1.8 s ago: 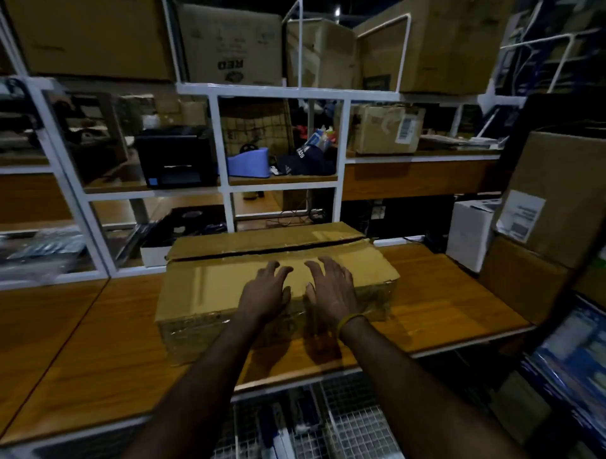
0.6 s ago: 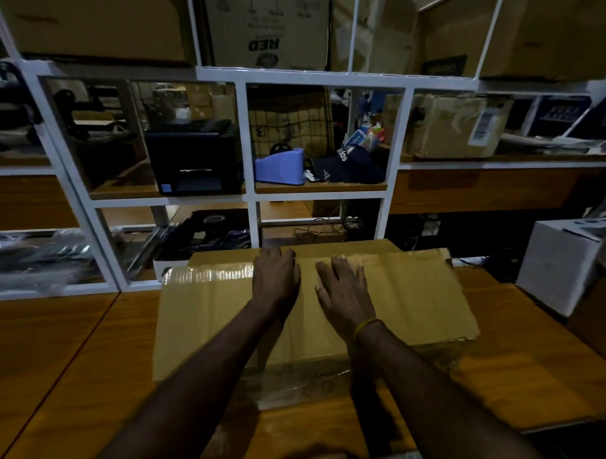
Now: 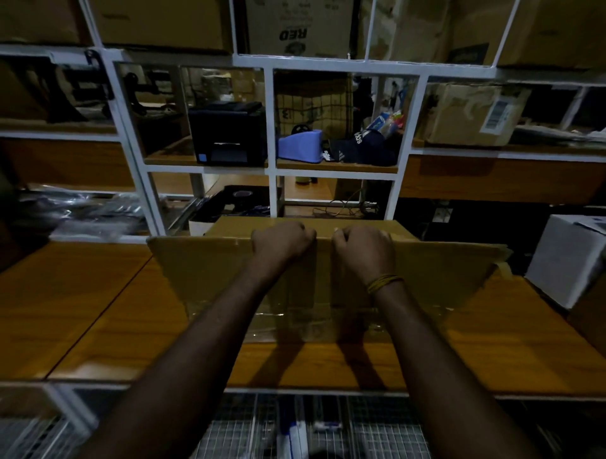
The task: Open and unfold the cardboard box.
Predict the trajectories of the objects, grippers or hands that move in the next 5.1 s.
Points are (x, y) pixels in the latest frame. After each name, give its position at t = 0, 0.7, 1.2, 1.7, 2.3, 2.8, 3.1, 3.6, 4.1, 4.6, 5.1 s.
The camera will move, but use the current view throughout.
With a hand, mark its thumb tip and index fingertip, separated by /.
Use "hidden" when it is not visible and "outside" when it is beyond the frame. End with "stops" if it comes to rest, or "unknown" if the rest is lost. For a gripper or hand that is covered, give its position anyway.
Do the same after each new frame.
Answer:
large brown cardboard box: (322, 282) (321, 295) (320, 304) (316, 336) (314, 344) (310, 327) (304, 317) (298, 288) (299, 298) (304, 306) (300, 298)
left hand: (309, 226)/(298, 241) (301, 330)/(299, 304) (293, 324)/(292, 314) (286, 376)/(286, 360) (300, 358)/(291, 338) (294, 310)/(288, 271) (291, 272)/(288, 236) (286, 226)/(287, 198) (280, 252)/(284, 225) (310, 260)/(317, 240) (366, 262)/(370, 242)
right hand: (338, 227)/(342, 248) (343, 328)/(335, 301) (340, 338)/(339, 315) (339, 383)/(338, 366) (328, 365)/(326, 349) (316, 311)/(316, 274) (314, 277)/(317, 240) (315, 229)/(313, 201) (317, 252)/(313, 227) (331, 272)/(336, 248) (380, 275)/(377, 253)

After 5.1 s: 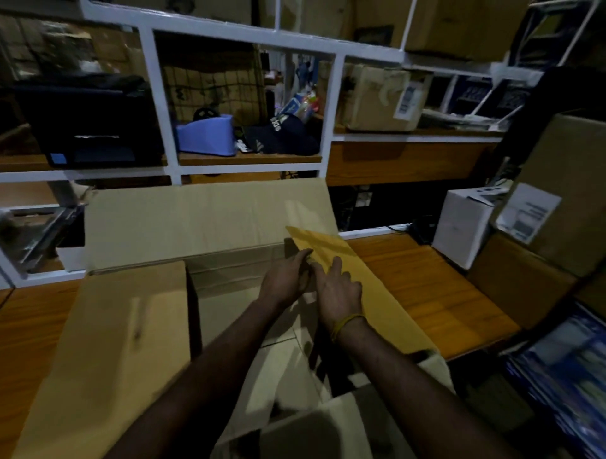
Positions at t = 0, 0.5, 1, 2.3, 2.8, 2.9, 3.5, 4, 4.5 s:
large brown cardboard box: (241, 331) (249, 346) (255, 342) (272, 349) (272, 357) (273, 358) (252, 365) (247, 354) (260, 365)
left hand: (310, 271)/(310, 247) (379, 283)/(381, 235) (399, 326)/(416, 301) (264, 416)/(263, 391) outside outside outside outside outside/(156, 449)
right hand: (329, 285)/(322, 260) (406, 277)/(404, 251) (421, 340)/(440, 313) (335, 386)/(324, 377) (201, 417)/(185, 407) (187, 405)/(171, 387) (61, 447)/outside outside (176, 449)/(173, 414)

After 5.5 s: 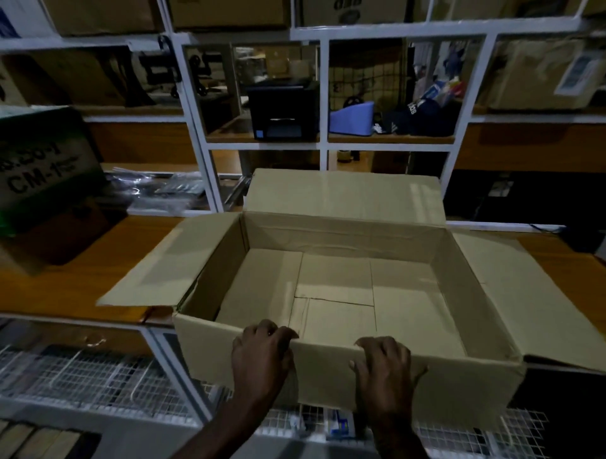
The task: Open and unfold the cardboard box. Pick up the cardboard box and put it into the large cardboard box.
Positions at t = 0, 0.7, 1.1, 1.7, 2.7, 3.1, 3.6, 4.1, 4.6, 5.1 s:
large brown cardboard box: (336, 293) (224, 294) (207, 286) (228, 285) (241, 279) (244, 273) (223, 279) stops
left hand: (291, 354)/(294, 334) (154, 359)/(157, 337) (147, 326)/(151, 309) (223, 253)/(224, 229) (225, 219)/(232, 212) (228, 215)/(236, 205) (222, 236)/(223, 214) (228, 271)/(228, 240) (361, 324)/(367, 285) outside
right hand: (350, 374)/(353, 352) (216, 367)/(220, 348) (199, 339)/(210, 327) (249, 249)/(252, 229) (279, 234)/(275, 216) (278, 226)/(277, 208) (256, 240)/(259, 218) (245, 279)/(253, 249) (399, 342)/(406, 300) outside

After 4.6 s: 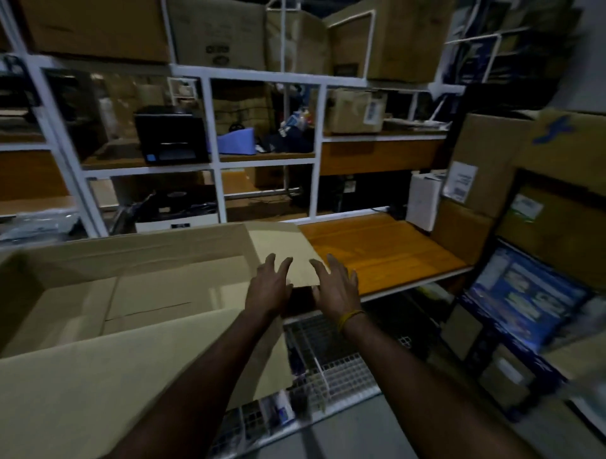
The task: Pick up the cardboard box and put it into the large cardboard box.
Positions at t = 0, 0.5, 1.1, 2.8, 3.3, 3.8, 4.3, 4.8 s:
yellow Flipkart cardboard box: (570, 147) (570, 147) (570, 147) hidden hidden (532, 172) (448, 194) (420, 186)
left hand: (289, 285)/(287, 256) (439, 283)/(441, 253) (539, 253)/(543, 224) unknown
right hand: (317, 284)/(315, 257) (470, 287)/(476, 260) (580, 272)/(597, 246) unknown

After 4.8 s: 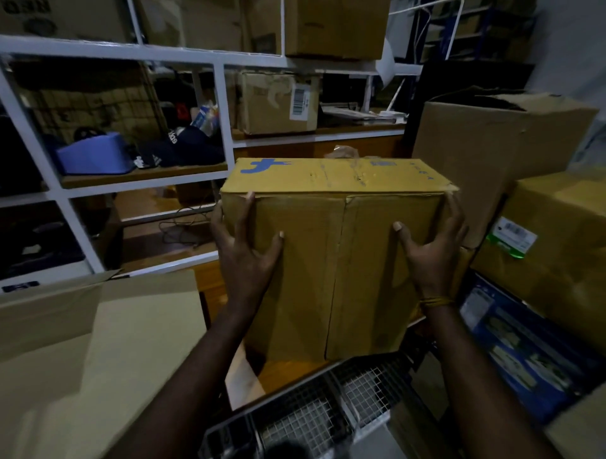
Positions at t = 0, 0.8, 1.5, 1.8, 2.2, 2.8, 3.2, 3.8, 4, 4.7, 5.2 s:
yellow Flipkart cardboard box: (336, 254) (341, 236) (349, 275) (340, 276) (337, 277) (341, 278) (339, 281) (347, 276) (348, 275) (345, 270) (347, 263)
left hand: (280, 233)/(246, 199) (296, 282)/(271, 260) (301, 300)/(285, 288) (302, 307)/(283, 298) (291, 308)/(282, 299) (294, 308)/(283, 297) (319, 306)/(297, 294) (328, 311)/(306, 291) (344, 347)/(318, 312) (268, 334)/(272, 311) (294, 323)/(269, 303)
right hand: (396, 223)/(446, 196) (375, 249)/(410, 232) (375, 292)/(386, 278) (363, 282)/(371, 269) (364, 287)/(373, 274) (371, 293)/(379, 280) (371, 303)/(381, 289) (356, 335)/(345, 318) (347, 330)/(335, 310) (353, 299)/(350, 281) (370, 291)/(372, 266)

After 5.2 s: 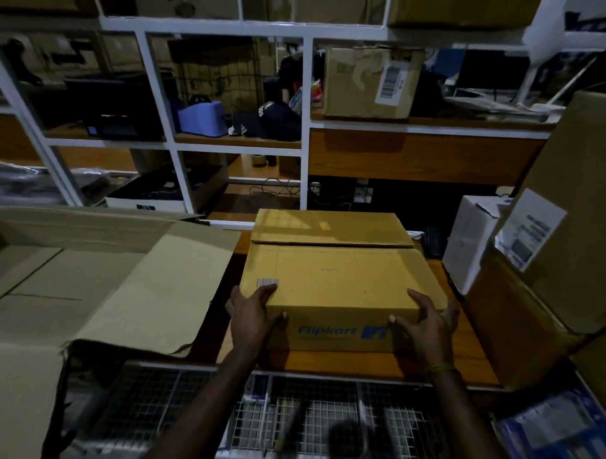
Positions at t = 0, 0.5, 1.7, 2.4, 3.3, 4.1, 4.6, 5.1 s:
yellow Flipkart cardboard box: (339, 276) (344, 283) outside outside outside outside outside outside
left hand: (286, 315)/(272, 286) (282, 312)/(269, 285) outside outside outside outside outside outside
right hand: (390, 321)/(406, 295) (400, 328)/(419, 309) outside/(60, 312) outside outside outside outside outside

